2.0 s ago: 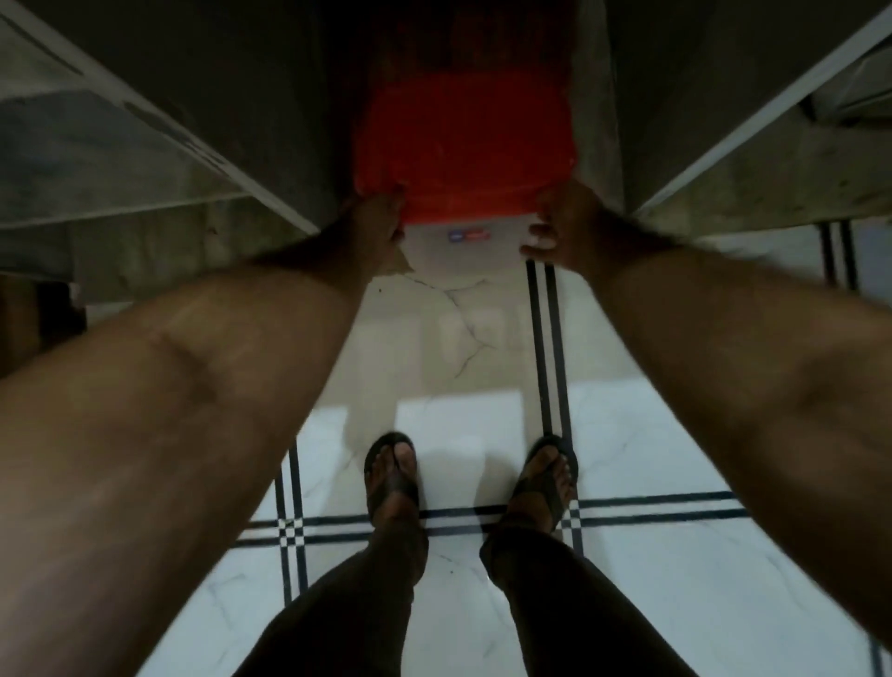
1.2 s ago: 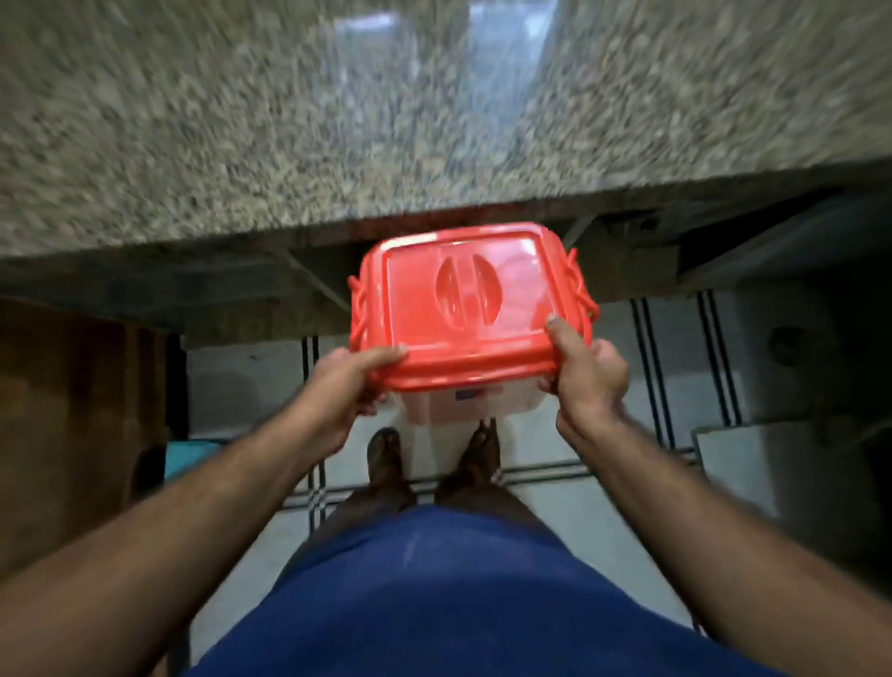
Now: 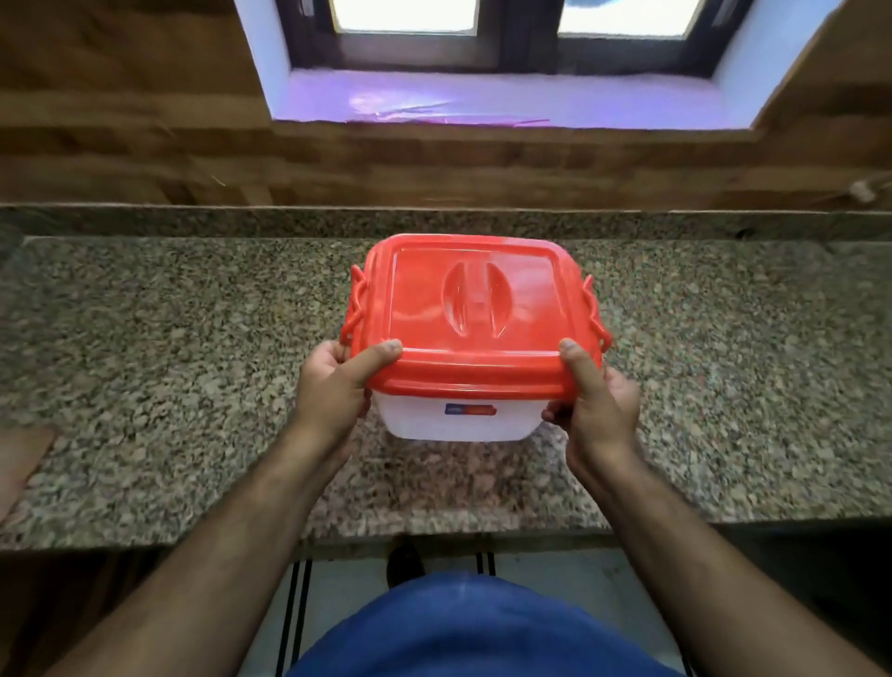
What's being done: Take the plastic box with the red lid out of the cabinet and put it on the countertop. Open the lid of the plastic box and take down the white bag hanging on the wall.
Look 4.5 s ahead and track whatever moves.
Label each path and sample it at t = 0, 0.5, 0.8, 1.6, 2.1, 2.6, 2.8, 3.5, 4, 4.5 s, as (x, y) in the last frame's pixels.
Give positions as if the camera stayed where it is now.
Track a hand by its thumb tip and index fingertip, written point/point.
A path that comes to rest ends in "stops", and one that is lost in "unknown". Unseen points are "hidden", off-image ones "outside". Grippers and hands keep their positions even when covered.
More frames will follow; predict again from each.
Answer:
translucent plastic box: (463, 415) (457, 352) (460, 349) (466, 284) stops
red plastic lid: (477, 307) (475, 303) (467, 315) (458, 316) (445, 306) (593, 168) (635, 153) (605, 348) stops
left hand: (397, 347)/(367, 354) (363, 245)/(348, 277) (351, 243)/(347, 272) (340, 236)/(381, 262) (285, 229)/(366, 269) (439, 243)/(420, 233) (519, 337)/(487, 336) (508, 335)/(473, 344) (403, 249)/(398, 239) outside
right hand: (567, 341)/(565, 362) (564, 232)/(563, 273) (560, 234)/(567, 280) (554, 238)/(555, 250) (539, 212)/(546, 202) (659, 115)/(662, 98) (662, 140)/(693, 99) (593, 393)/(572, 367) (533, 192)/(524, 188) outside

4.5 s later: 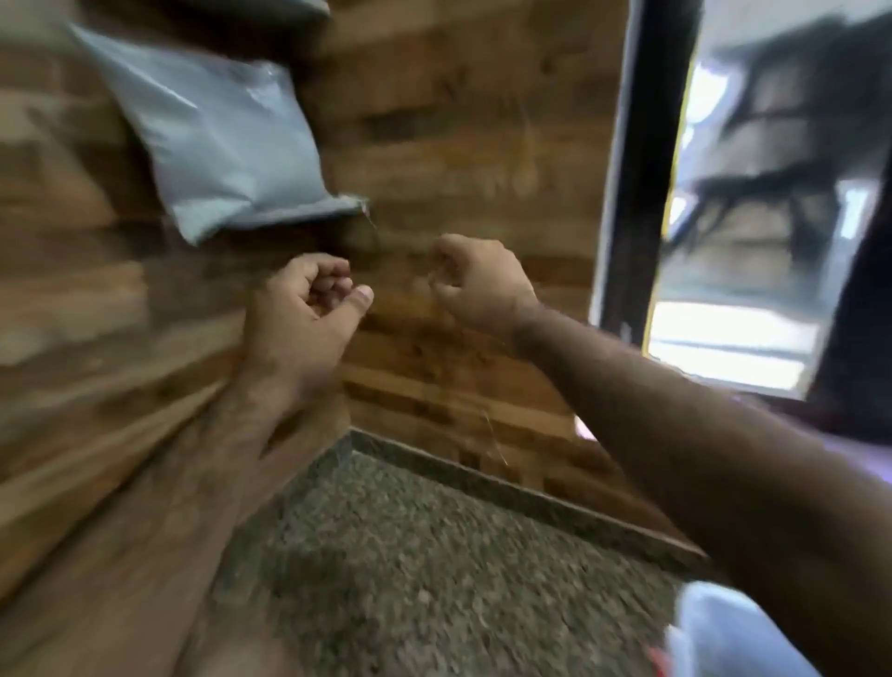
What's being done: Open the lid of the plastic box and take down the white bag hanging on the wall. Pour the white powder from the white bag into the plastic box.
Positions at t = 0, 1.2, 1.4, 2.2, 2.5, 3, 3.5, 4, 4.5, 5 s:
white zipper bag: (223, 137) (215, 145) (237, 152) outside outside outside outside outside outside outside
left hand: (367, 288)/(353, 269) (163, 25)/(183, 66) (197, 24)/(206, 67) (479, 636)/(462, 654) outside outside outside outside outside outside
right hand: (435, 279)/(429, 269) (267, 61)/(265, 76) (299, 59)/(300, 80) (515, 525)/(519, 527) (537, 590)/(525, 596) outside outside (510, 590)/(532, 623) (550, 469)/(583, 483) (511, 555)/(559, 589)

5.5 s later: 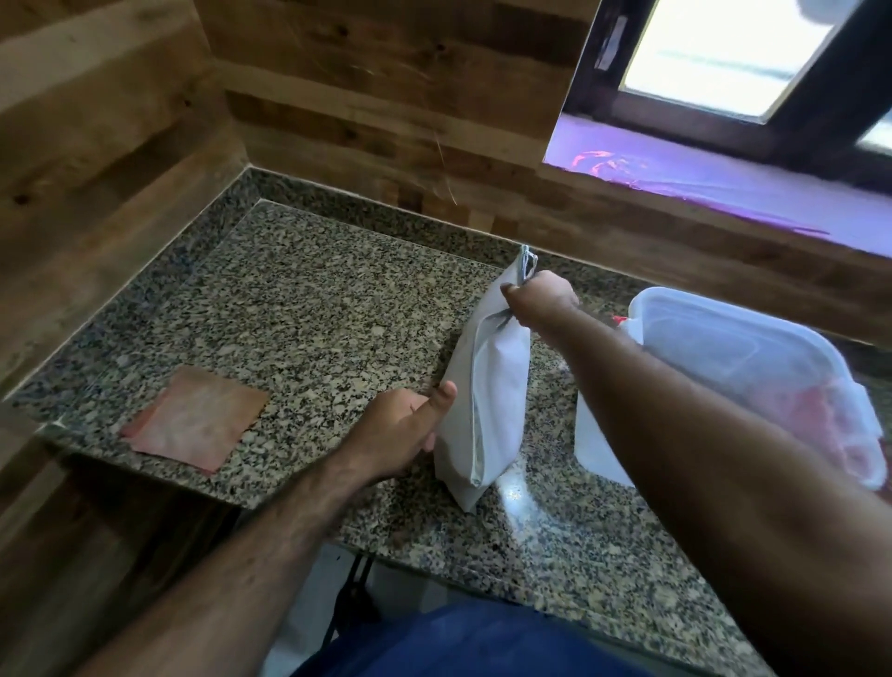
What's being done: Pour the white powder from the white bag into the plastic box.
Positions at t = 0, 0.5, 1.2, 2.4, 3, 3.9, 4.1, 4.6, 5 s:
white zipper bag: (486, 384) (493, 322) (598, 207) (808, 229) (824, 259) (825, 309) (810, 301) (753, 306) (741, 322)
left hand: (452, 381)/(427, 446) (407, 260)/(422, 331) (418, 62)/(438, 100) outside outside outside outside (598, 206)/(566, 229) (558, 251)/(568, 279)
right hand: (503, 285)/(517, 310) (519, 202)/(556, 253) outside outside outside outside outside outside outside

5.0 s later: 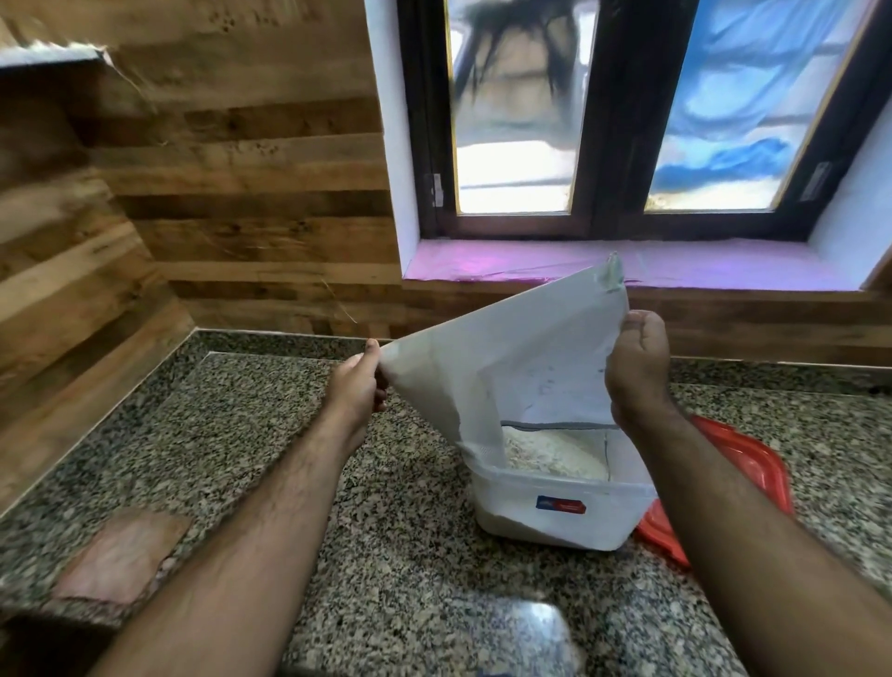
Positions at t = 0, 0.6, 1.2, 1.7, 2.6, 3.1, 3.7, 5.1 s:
white zipper bag: (516, 366) (532, 378) (547, 364) (548, 368) (551, 352) (561, 377) (564, 389) (549, 336)
left hand: (373, 343)/(391, 362) (417, 307)/(416, 334) (450, 271)/(432, 307) (478, 252)/(448, 294) (466, 309)/(425, 260) (562, 319)/(512, 225) (561, 319)/(500, 286) (471, 259)/(443, 294)
right hand: (631, 317)/(615, 320) (656, 355)/(641, 347) (682, 289)/(694, 284) (573, 301)/(577, 305) (600, 287)/(608, 297) (590, 299)/(596, 306) (580, 297)/(585, 303) (636, 313)/(670, 283)

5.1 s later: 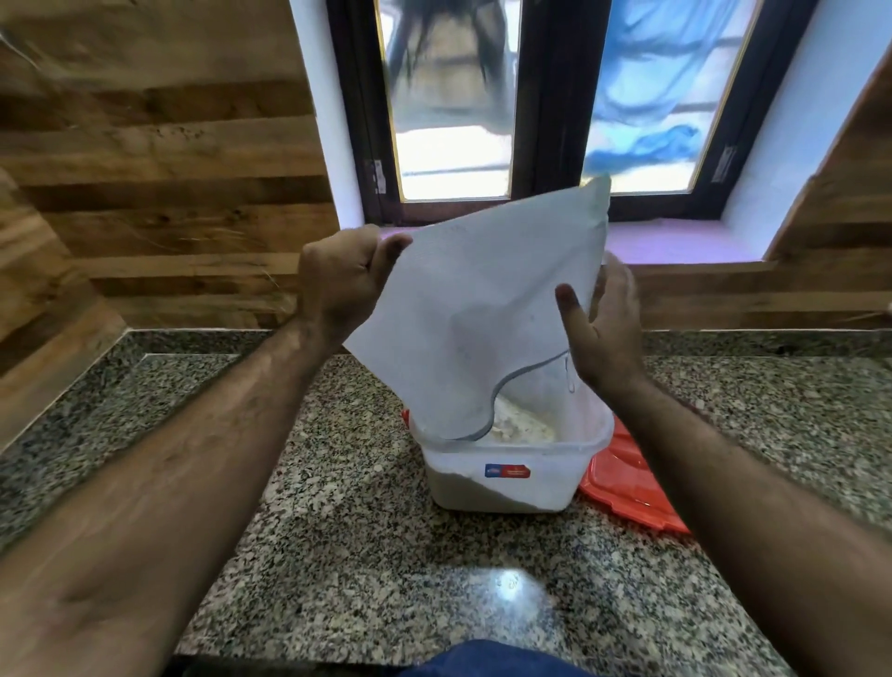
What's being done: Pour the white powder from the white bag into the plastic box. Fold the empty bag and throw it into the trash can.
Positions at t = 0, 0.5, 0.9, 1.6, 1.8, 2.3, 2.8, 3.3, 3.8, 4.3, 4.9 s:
white zipper bag: (481, 307) (448, 304) (442, 318) (448, 282) (441, 280) (402, 316) (282, 446) (294, 519) (303, 499) stops
left hand: (401, 234)/(377, 271) (346, 234)/(320, 276) (355, 240)/(324, 280) (329, 220)/(320, 268) (311, 228)/(308, 282) (285, 311)/(299, 354) (203, 468)/(206, 491) (244, 519)/(227, 486) (304, 491)/(311, 441) (271, 542)/(312, 438) (441, 374)/(441, 357)
right hand: (561, 282)/(592, 255) (564, 283)/(562, 298) (554, 302)/(547, 305) (559, 301)/(547, 313) (546, 298)/(542, 293) (516, 252)/(515, 256) (346, 354)/(345, 343) (334, 456)/(358, 428) (256, 594)/(309, 496) (281, 623)/(312, 500) (512, 356)/(516, 355)

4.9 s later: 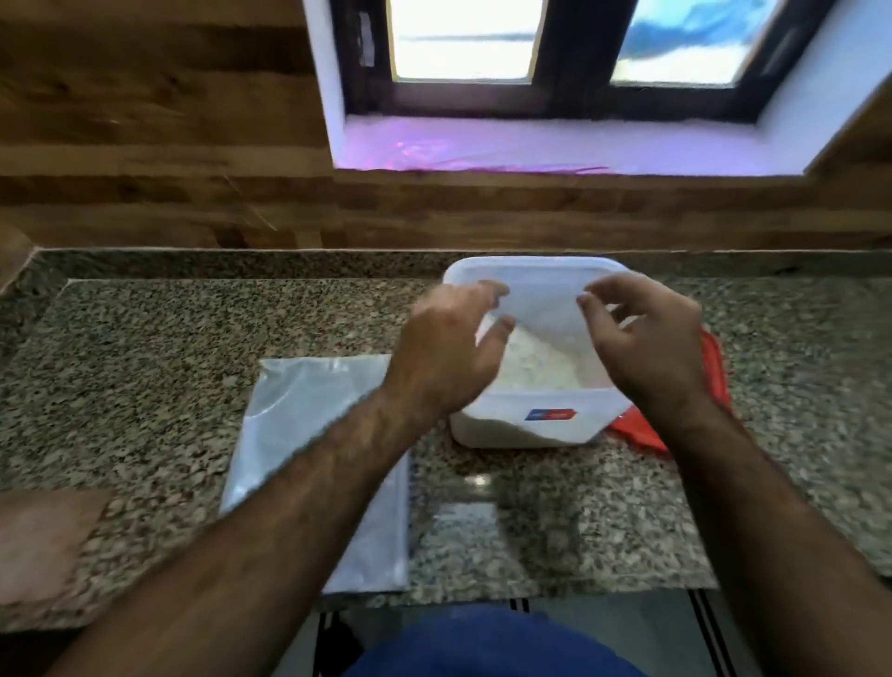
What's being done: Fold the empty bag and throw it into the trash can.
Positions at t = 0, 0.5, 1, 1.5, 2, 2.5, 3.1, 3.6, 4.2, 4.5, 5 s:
translucent plastic box: (541, 355) (541, 355) (541, 355) (541, 355) (541, 355) (541, 355) (541, 355) (546, 419) (531, 307) (530, 303) (527, 299)
red plastic lid: (683, 398) (668, 382) (694, 242) (574, 237) (552, 319) (549, 325) (554, 322) (555, 318) (539, 219) stops
left hand: (505, 318)/(498, 295) (605, 393)/(554, 397) (624, 374)/(567, 370) (475, 218)/(439, 189) (487, 305)/(426, 281) (500, 311)/(436, 308) (485, 290)/(443, 310) (546, 338)/(496, 292) (530, 227)/(487, 203) (515, 217)/(482, 200) (468, 314)/(422, 258)
right hand: (586, 293)/(587, 292) (649, 448)/(644, 441) (761, 268)/(750, 266) (706, 204)/(682, 206) (626, 290)/(633, 309) (610, 306)/(602, 327) (626, 286)/(654, 312) (605, 311)/(615, 303) (582, 209)/(585, 216) (585, 204)/(582, 217) (501, 330)/(523, 270)

